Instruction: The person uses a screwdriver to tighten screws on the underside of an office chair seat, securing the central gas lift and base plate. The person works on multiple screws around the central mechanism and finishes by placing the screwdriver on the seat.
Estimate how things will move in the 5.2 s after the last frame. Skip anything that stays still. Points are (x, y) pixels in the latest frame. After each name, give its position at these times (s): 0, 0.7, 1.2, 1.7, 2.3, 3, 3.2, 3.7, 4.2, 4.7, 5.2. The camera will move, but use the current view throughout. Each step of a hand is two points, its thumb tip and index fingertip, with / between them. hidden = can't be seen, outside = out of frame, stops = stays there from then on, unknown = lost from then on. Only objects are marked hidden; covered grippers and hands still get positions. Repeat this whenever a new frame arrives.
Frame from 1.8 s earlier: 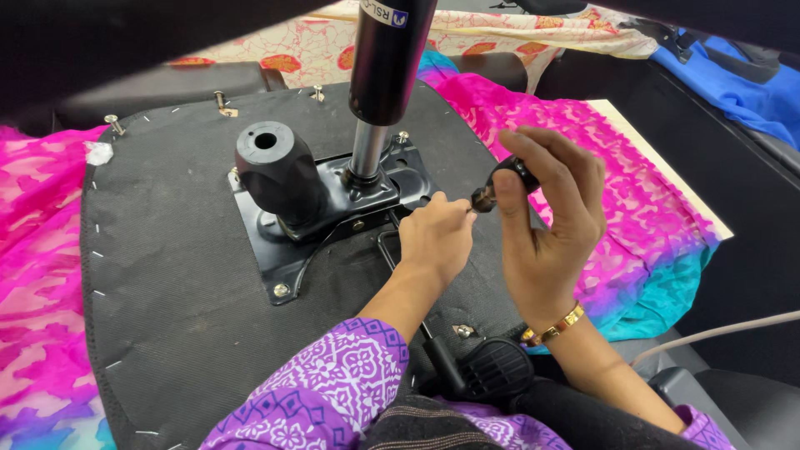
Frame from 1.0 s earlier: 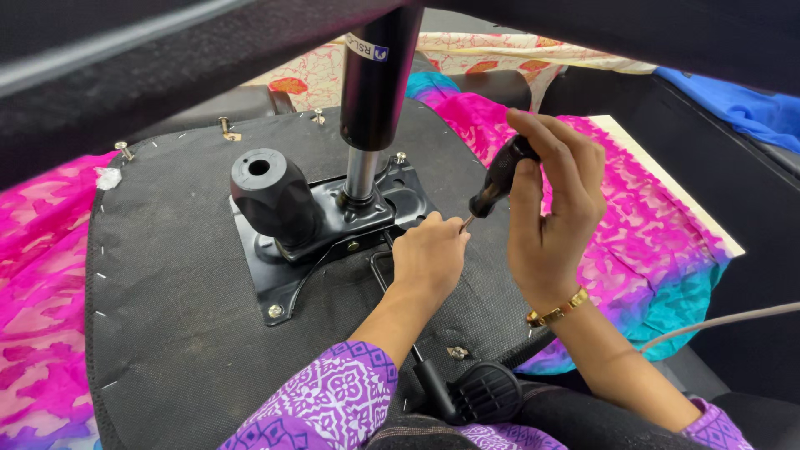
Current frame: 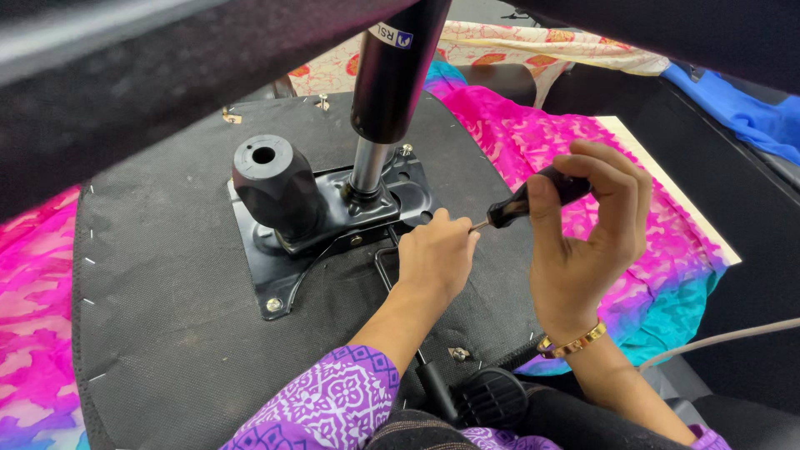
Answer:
left hand: (477, 235)/(463, 237) (479, 234)/(462, 238) (481, 234)/(463, 237) (480, 235)/(458, 231) (481, 238)/(458, 230) (480, 236)/(460, 235) (481, 235)/(463, 237) (480, 236)/(461, 223) (482, 235)/(459, 219) (492, 238)/(478, 222) (503, 229)/(498, 198)
right hand: (534, 176)/(566, 166) (563, 187)/(574, 146) (557, 181)/(567, 154) (537, 183)/(559, 168) (566, 180)/(597, 178) (547, 189)/(579, 177) (575, 210)/(584, 161) (575, 194)/(576, 164) (561, 185)/(583, 169) (561, 178)/(586, 163) (576, 201)/(593, 160)

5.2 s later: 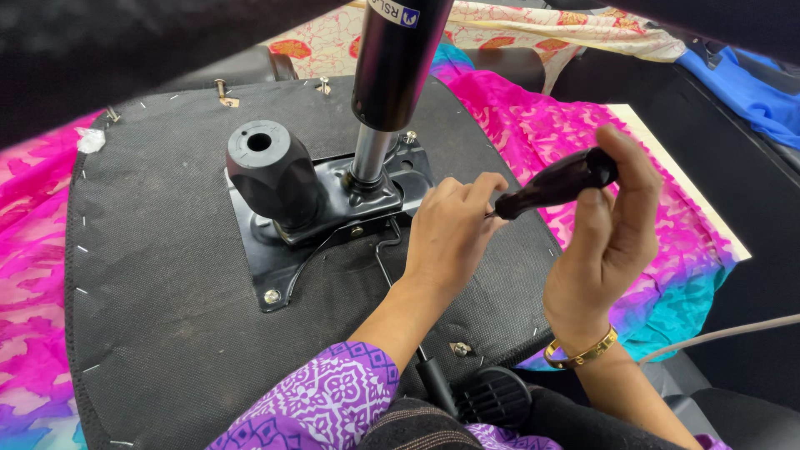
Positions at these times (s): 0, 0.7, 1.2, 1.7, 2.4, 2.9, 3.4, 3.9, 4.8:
left hand: (507, 222)/(502, 189) (531, 231)/(535, 177) (519, 213)/(526, 179) (521, 209)/(527, 164) (514, 214)/(528, 168) (539, 220)/(528, 165) (534, 218)/(522, 178) (529, 216)/(524, 185) (528, 222)/(519, 178)
right hand: (587, 194)/(607, 151) (581, 193)/(618, 144) (587, 190)/(622, 138) (581, 192)/(604, 148) (589, 192)/(606, 152) (556, 204)/(607, 175) (549, 197)/(607, 151) (568, 195)/(615, 147) (538, 198)/(602, 175)

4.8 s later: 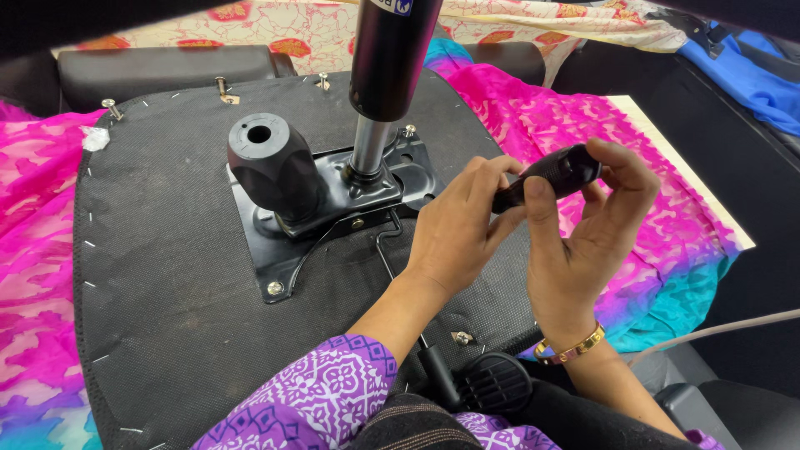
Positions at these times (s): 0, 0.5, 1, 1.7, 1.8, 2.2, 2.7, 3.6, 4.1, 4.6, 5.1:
black-handled screwdriver: (522, 190) (527, 183) (532, 182) (536, 185) (534, 184) (535, 183) (529, 192) (527, 191) (536, 204) (527, 195) (529, 194)
left hand: (528, 211)/(517, 166) (531, 214)/(518, 166) (521, 203)/(526, 163) (520, 210)/(525, 172) (525, 218)/(525, 174) (523, 209)/(521, 176) (531, 215)/(522, 180) (532, 212)/(522, 174) (539, 223)/(526, 184) (536, 214)/(515, 174) (539, 221)/(522, 163)
right hand: (536, 185)/(599, 160) (548, 182)/(607, 146) (576, 183)/(610, 139) (582, 186)/(617, 141) (575, 175)/(611, 138) (572, 186)/(599, 138) (549, 181)/(589, 152) (570, 184)/(602, 140) (605, 185)/(600, 157) (567, 171)/(589, 155) (561, 174)/(616, 167)

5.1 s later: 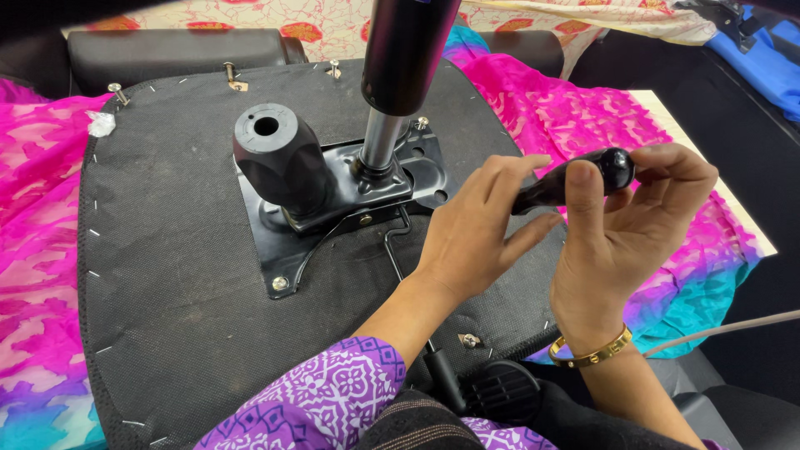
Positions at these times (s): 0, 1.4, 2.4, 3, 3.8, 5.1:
black-handled screwdriver: (545, 190) (545, 184) (544, 181) (539, 183) (537, 180) (546, 161)
left hand: (554, 219)/(539, 158) (554, 214)/(544, 156) (542, 204)/(536, 159) (546, 206)/(536, 153) (540, 202)/(524, 170) (481, 224)/(472, 219)
right hand: (580, 170)/(639, 164) (580, 160)/(631, 143) (601, 184)/(629, 142) (581, 182)/(610, 142) (559, 174)/(588, 111) (569, 124)/(610, 99)

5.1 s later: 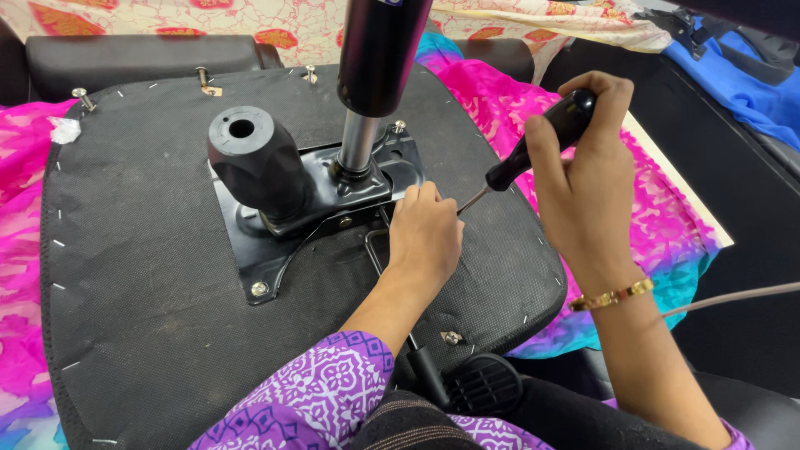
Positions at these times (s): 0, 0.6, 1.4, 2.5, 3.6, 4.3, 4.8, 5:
black-handled screwdriver: (518, 160) (513, 159) (517, 162) (500, 155) (496, 150) (504, 168) (513, 155) (513, 154)
left hand: (459, 224)/(450, 219) (463, 222)/(450, 218) (466, 220)/(450, 218) (473, 209)/(449, 222) (468, 215)/(450, 220) stops
right hand: (537, 124)/(574, 99) (516, 142)/(570, 76) (522, 134)/(580, 85) (522, 110)/(540, 83) (499, 118)/(528, 71) (503, 132)/(541, 73) (536, 121)/(553, 74) (529, 110)/(557, 63)

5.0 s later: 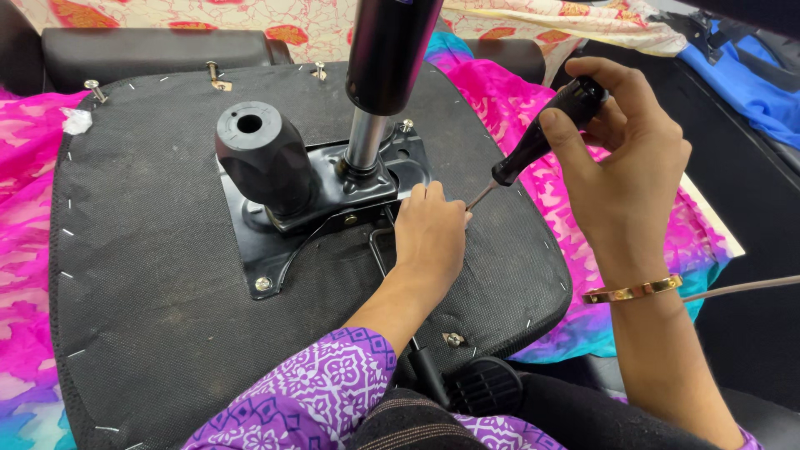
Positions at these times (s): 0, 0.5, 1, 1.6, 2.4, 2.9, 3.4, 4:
black-handled screwdriver: (522, 155) (529, 162) (513, 157) (517, 156) (513, 159) (507, 159) (514, 156) (512, 169)
right hand: (541, 111)/(571, 63) (556, 113)/(581, 83) (531, 103)/(543, 67) (538, 100)/(561, 73) (554, 118)/(557, 73) (535, 109)/(546, 74) (544, 101)/(562, 79) (518, 124)/(550, 102)

